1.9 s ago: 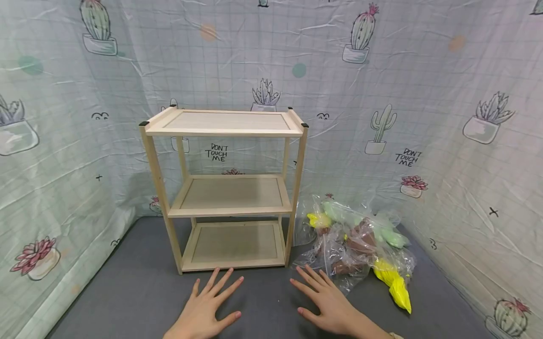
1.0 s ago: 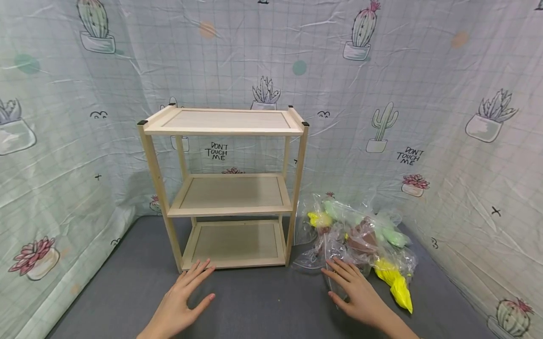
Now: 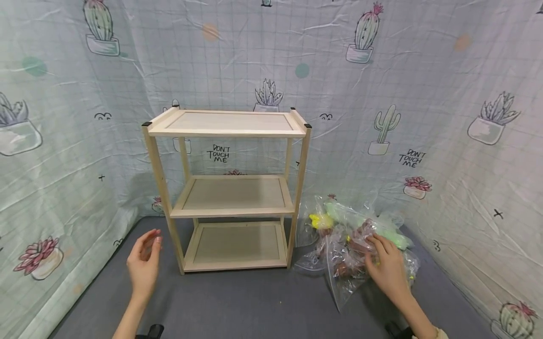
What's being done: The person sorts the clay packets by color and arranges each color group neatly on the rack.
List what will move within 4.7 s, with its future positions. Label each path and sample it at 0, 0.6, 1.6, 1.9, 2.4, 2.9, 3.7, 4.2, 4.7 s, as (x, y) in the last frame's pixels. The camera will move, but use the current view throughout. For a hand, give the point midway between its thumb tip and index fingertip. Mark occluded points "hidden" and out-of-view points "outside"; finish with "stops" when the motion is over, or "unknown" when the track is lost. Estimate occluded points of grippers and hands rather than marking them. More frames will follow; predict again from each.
brown clay in clear bag: (363, 237) (363, 237) (364, 237) (362, 237) (363, 236) (365, 237) (364, 203) (362, 159) (334, 123)
left hand: (155, 236) (166, 232) (172, 232) stops
right hand: (367, 246) (358, 241) (355, 242) (357, 242) (358, 241) (360, 243) (365, 209) (369, 162) (343, 129)

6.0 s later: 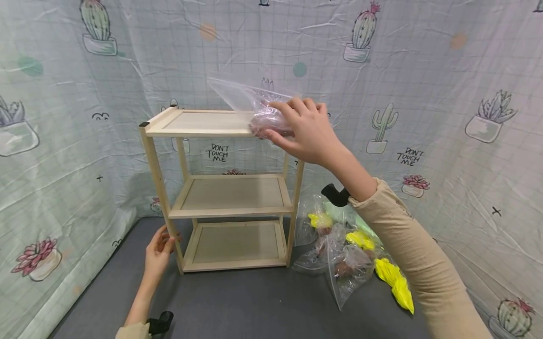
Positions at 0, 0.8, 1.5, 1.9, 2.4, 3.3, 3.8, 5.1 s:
brown clay in clear bag: (267, 116) (268, 118) (252, 120) (232, 115) (214, 114) (184, 113) (189, 113) (189, 113)
right hand: (266, 119) (281, 128) (267, 133) (249, 131) (226, 138) (197, 142) (202, 147) (315, 244)

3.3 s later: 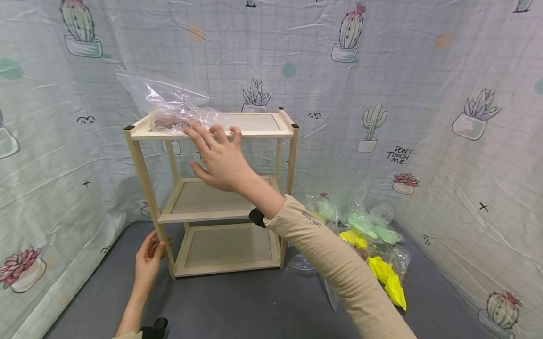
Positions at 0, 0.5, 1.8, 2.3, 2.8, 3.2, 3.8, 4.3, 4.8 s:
brown clay in clear bag: (330, 285) (330, 285) (330, 285) (330, 285) (330, 285) (331, 271) (331, 273) (333, 271) (340, 262)
right hand: (185, 145) (189, 149) (306, 245) (325, 257) (331, 271) (325, 276) (323, 275) (326, 270) (337, 254)

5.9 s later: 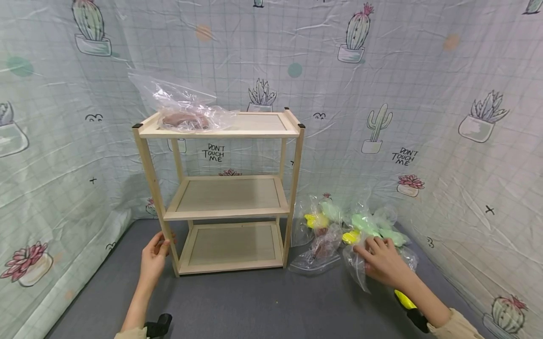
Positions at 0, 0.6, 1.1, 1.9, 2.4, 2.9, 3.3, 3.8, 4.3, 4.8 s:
brown clay in clear bag: (361, 259) (365, 236) (355, 178) (318, 117) (282, 114) (268, 117) (257, 117) (255, 112) (250, 107) (248, 111)
right hand: (359, 257) (360, 236) (364, 196) (327, 139) (294, 131) (280, 132) (273, 131) (267, 120) (261, 105) (257, 121)

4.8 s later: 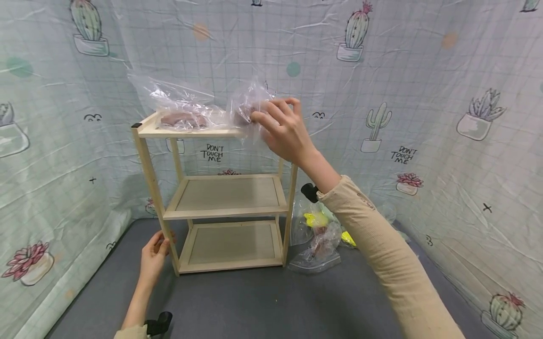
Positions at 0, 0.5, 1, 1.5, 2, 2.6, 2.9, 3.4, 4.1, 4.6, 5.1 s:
brown clay in clear bag: (247, 110) (249, 114) (244, 115) (241, 106) (240, 108) (226, 111) stops
right hand: (257, 120) (252, 143) (250, 127) (250, 110) (249, 118) (237, 128) (230, 131) (228, 138) (261, 175) (289, 213) (313, 229)

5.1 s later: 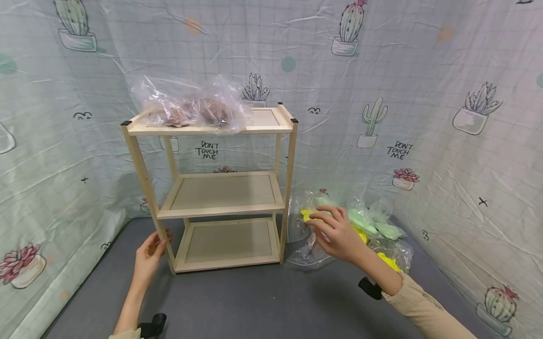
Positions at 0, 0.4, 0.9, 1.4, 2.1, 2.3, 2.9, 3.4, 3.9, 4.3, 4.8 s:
brown clay in clear bag: (313, 247) (313, 247) (313, 247) (313, 247) (313, 247) (314, 247) (316, 249) (317, 250) (318, 249) (321, 248) (325, 245)
right hand: (309, 227) (322, 236) (321, 242) (313, 249) (308, 249) (308, 249) (311, 252) (311, 254) (315, 252) (318, 251) (323, 248)

